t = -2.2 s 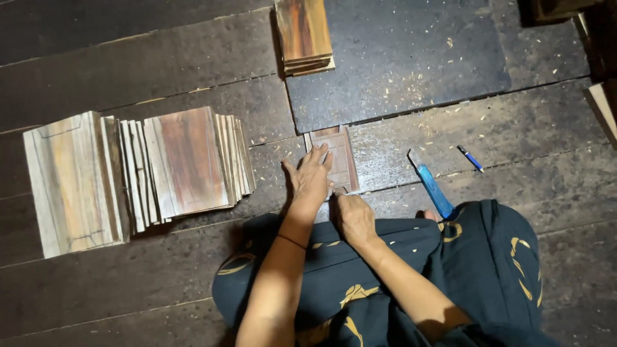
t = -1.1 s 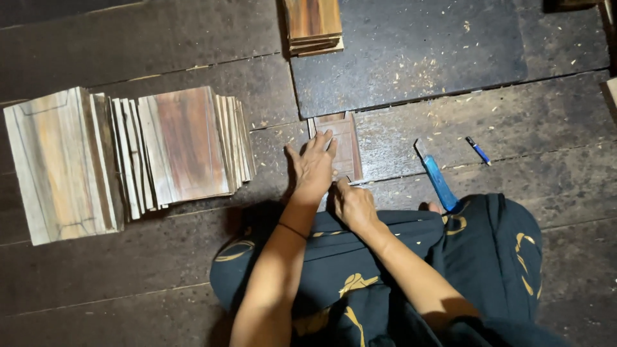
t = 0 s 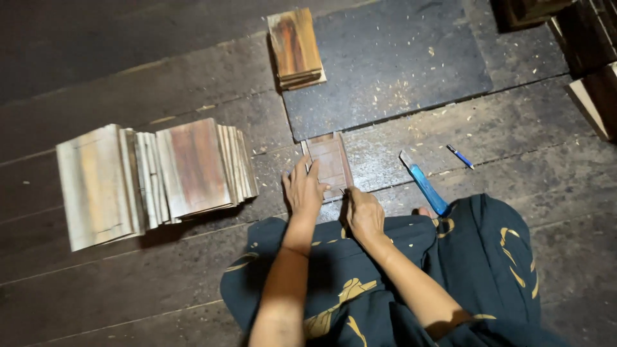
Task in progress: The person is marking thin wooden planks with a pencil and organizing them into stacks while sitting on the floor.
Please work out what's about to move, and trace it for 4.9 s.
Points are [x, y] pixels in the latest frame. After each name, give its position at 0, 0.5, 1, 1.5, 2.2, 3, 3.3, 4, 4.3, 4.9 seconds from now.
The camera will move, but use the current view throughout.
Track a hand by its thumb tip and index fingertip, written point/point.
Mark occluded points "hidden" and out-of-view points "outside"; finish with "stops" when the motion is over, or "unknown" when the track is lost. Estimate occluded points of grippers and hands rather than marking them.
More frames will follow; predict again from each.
blue pencil: [345, 192] [347, 164] [403, 175] [404, 174] [403, 174] [403, 170] [403, 168] [405, 170] [402, 172] [401, 173]
notched brown template: [328, 166] [326, 163] [380, 168] [381, 164] [382, 162] [380, 153] stops
reddish-brown wooden plank: [329, 167] [322, 162] [325, 160] [335, 177] [199, 167] [191, 172] stops
orange-streaked wooden plank: [294, 42] [294, 42] [294, 42] [294, 42] [294, 42] [294, 42] [298, 37] [324, 108] [324, 161] [324, 161]
left hand: [328, 187]/[316, 162] [313, 194]/[303, 177] [353, 182]/[318, 162] [360, 211]/[316, 172] [232, 184]/[220, 171] [291, 117]/[277, 103] [325, 65]/[283, 41] [287, 123]/[324, 121] [290, 187]/[317, 166] [323, 206]/[316, 162]
right hand: [353, 200]/[350, 193] [321, 190]/[340, 163] [370, 191]/[397, 169] [370, 186]/[398, 167] [372, 186]/[398, 167] [370, 183]/[397, 164] [370, 179]/[399, 161] [371, 183]/[399, 164] stops

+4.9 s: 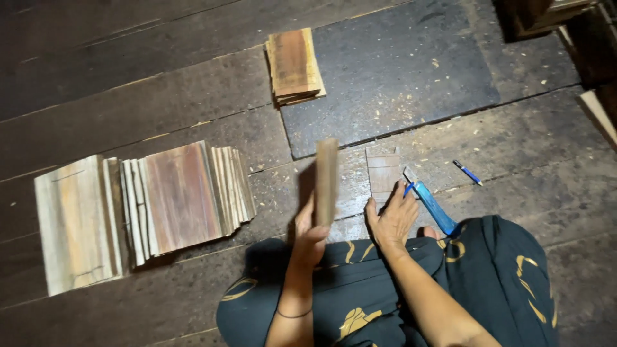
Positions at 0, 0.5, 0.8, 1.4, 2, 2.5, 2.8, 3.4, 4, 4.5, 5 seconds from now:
blue pencil: [407, 189] [362, 183] [369, 181] [369, 183] [399, 169] [390, 179] [384, 185] [375, 196] [414, 150] [416, 150] [393, 160]
orange-streaked wooden plank: [326, 182] [330, 171] [336, 177] [335, 179] [349, 210] [345, 175] [331, 180] [332, 188] [368, 185] [364, 186] [353, 193]
left hand: [325, 230]/[318, 180] [347, 194]/[312, 181] [310, 189]/[297, 174] [311, 188]/[308, 174] [338, 203]/[332, 183] [331, 196]/[324, 178] [308, 185]/[293, 170] [311, 185]/[300, 171] [342, 203]/[344, 215] [341, 213]/[342, 218] [319, 197]/[323, 201]
right hand: [373, 201]/[401, 182] [348, 183]/[354, 167] [358, 182]/[360, 166] [357, 182]/[360, 168] [361, 183]/[358, 172] [383, 171]/[383, 175] [375, 181]/[377, 176] [364, 204]/[365, 186] [394, 164]/[397, 163] [390, 165]/[396, 163] [375, 182]/[380, 176]

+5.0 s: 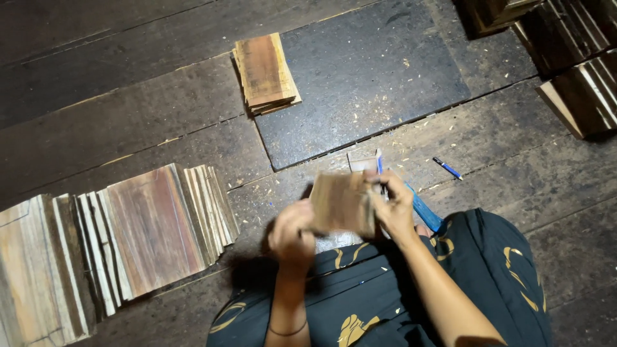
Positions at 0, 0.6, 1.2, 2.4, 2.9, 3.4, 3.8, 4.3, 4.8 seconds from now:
blue pencil: [379, 164] hidden hidden [333, 205] [340, 210] [334, 207] [364, 189] [355, 187] [334, 167]
notched brown template: [363, 163] [363, 163] [363, 163] [308, 194] [310, 189] [310, 187] [307, 187] [312, 184] [313, 184]
orange-streaked wooden plank: [342, 203] [317, 201] [316, 190] stops
left hand: [308, 211]/[312, 215] [300, 201]/[284, 182] [332, 237]/[305, 181] [303, 201]/[294, 184] [312, 205]/[297, 185] [314, 208]/[298, 183] [329, 219]/[311, 186] stops
right hand: [363, 188]/[367, 181] [340, 221]/[348, 210] [346, 209]/[355, 196] [322, 223]/[342, 188] [339, 217]/[344, 192] [334, 212]/[334, 193] [375, 190]/[366, 189] [352, 194]/[353, 178] [335, 172]/[334, 166]

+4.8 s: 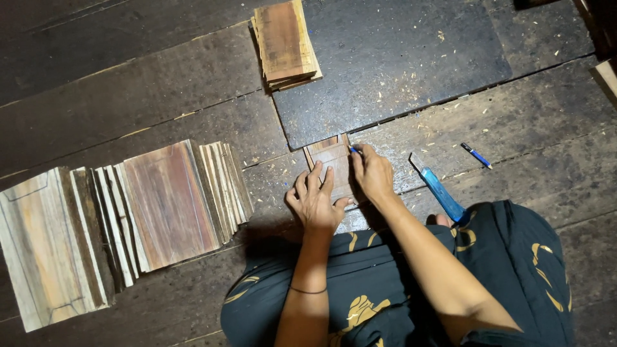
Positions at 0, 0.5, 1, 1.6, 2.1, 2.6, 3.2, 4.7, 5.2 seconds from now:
blue pencil: [353, 150] [345, 134] [349, 140] hidden hidden hidden hidden hidden hidden
left hand: [349, 202]/[330, 172] [348, 201]/[332, 171] [348, 201]/[332, 171] [348, 200]/[331, 172] [349, 201]/[332, 171] [348, 201]/[329, 172] [326, 166]/[316, 122] [322, 157]/[319, 79] [323, 158]/[318, 83]
right hand: [354, 156]/[353, 149] [346, 144]/[350, 144] [348, 148]/[353, 153] [365, 209]/[368, 208] [345, 139]/[349, 143] [371, 222]/[371, 220] [326, 206]/[328, 205] [322, 208]/[323, 212] [311, 176]/[312, 182]

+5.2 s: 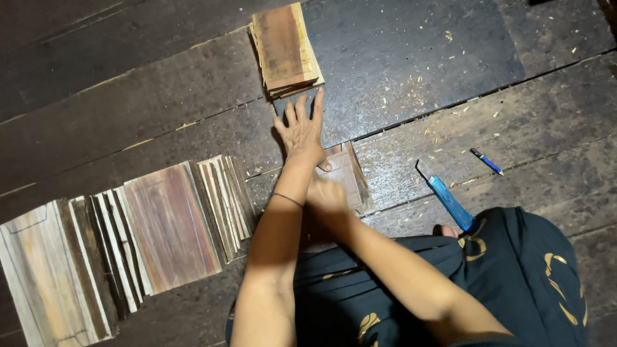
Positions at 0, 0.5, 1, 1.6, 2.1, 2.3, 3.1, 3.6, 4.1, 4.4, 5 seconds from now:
blue pencil: hidden hidden [373, 196] [319, 153] [330, 144] [334, 140] [353, 125] [313, 151] [342, 161] [361, 168] [345, 213]
notched brown template: [340, 176] [339, 180] [341, 183] [334, 187] [334, 187] [334, 187] [333, 181] [334, 187] [335, 188] [331, 182] [335, 180]
left hand: [324, 167]/[318, 91] [326, 168]/[321, 95] [332, 173]/[332, 176] [348, 211]/[333, 182] [346, 212]/[333, 187] [345, 213]/[331, 185] [347, 212]/[330, 177] [347, 213]/[331, 185] [345, 215]/[332, 186] [343, 212]/[331, 177] [337, 204]/[331, 174]
right hand: [313, 186]/[314, 192] [327, 213]/[325, 217] [380, 201]/[379, 198] [326, 157]/[324, 155] [321, 157]/[320, 157] [324, 158]/[321, 152] [358, 124]/[359, 122] [320, 160]/[322, 158] [335, 155]/[336, 155] [363, 173]/[363, 165] [348, 222]/[352, 225]

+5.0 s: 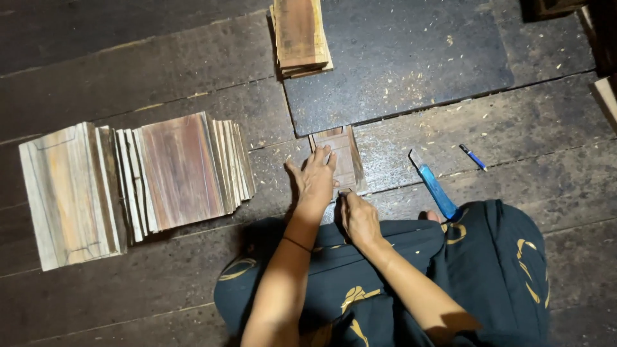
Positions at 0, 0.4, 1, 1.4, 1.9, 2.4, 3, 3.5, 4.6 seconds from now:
blue pencil: [342, 194] [346, 193] [350, 192] [356, 190] [363, 186] [371, 182] [411, 164] [383, 175] [252, 164]
notched brown template: [336, 163] [339, 160] [337, 162] [337, 164] [337, 163] [337, 162] [375, 155] stops
orange-streaked wooden plank: [338, 163] [340, 161] [339, 163] [339, 164] [338, 163] [336, 161] [333, 158] [334, 163] [218, 141]
left hand: [335, 185]/[333, 156] [336, 180]/[336, 154] [335, 184]/[334, 155] [335, 183]/[334, 156] [335, 183]/[336, 155] [337, 184]/[329, 158] [321, 195]/[311, 176] [331, 193]/[309, 173] [306, 206]/[310, 200]
right hand: [345, 202]/[347, 206] [343, 218]/[346, 221] [351, 208]/[349, 196] [356, 208]/[362, 212] [348, 210]/[353, 211] [368, 197]/[364, 192] [371, 189]/[400, 162] [362, 192]/[372, 173] [220, 229]/[239, 165]

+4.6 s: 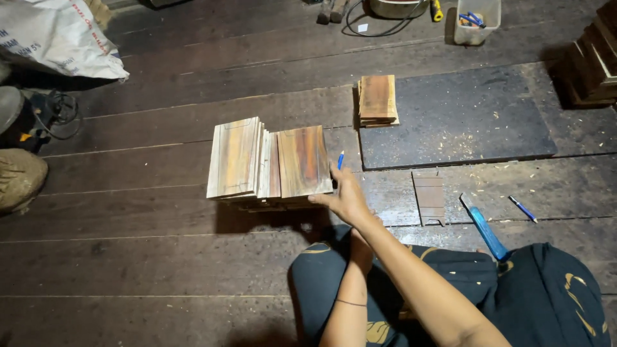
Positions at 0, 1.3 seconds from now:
blue pencil: [340, 162] [400, 101]
orange-streaked wooden plank: [305, 162] [278, 193]
left hand: [363, 224]/[366, 221] [377, 205]/[375, 204]
right hand: [309, 203]/[329, 164] [362, 121]/[397, 96]

